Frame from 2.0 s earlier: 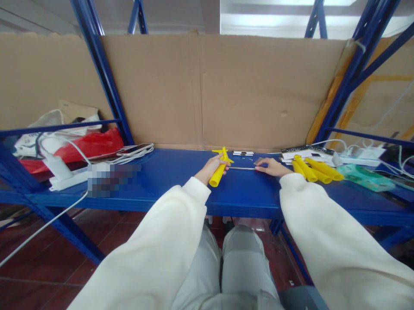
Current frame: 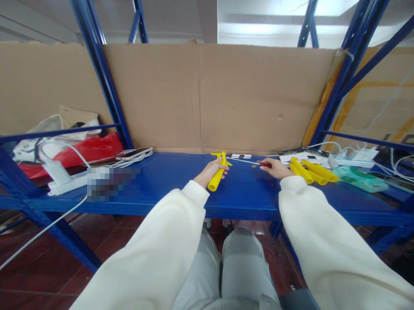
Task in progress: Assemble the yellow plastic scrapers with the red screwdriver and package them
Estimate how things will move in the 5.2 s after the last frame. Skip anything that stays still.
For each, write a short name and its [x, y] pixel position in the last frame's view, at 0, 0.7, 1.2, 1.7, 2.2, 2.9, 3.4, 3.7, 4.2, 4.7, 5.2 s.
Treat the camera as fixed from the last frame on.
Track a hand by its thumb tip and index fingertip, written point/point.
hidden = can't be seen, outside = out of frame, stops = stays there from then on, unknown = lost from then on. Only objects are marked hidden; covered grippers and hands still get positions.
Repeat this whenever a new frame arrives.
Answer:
left hand: [225, 168]/[224, 157] [224, 167]/[222, 157] [225, 167]/[222, 155] [222, 162]/[218, 149] [220, 165]/[216, 152] [218, 168]/[215, 156] stops

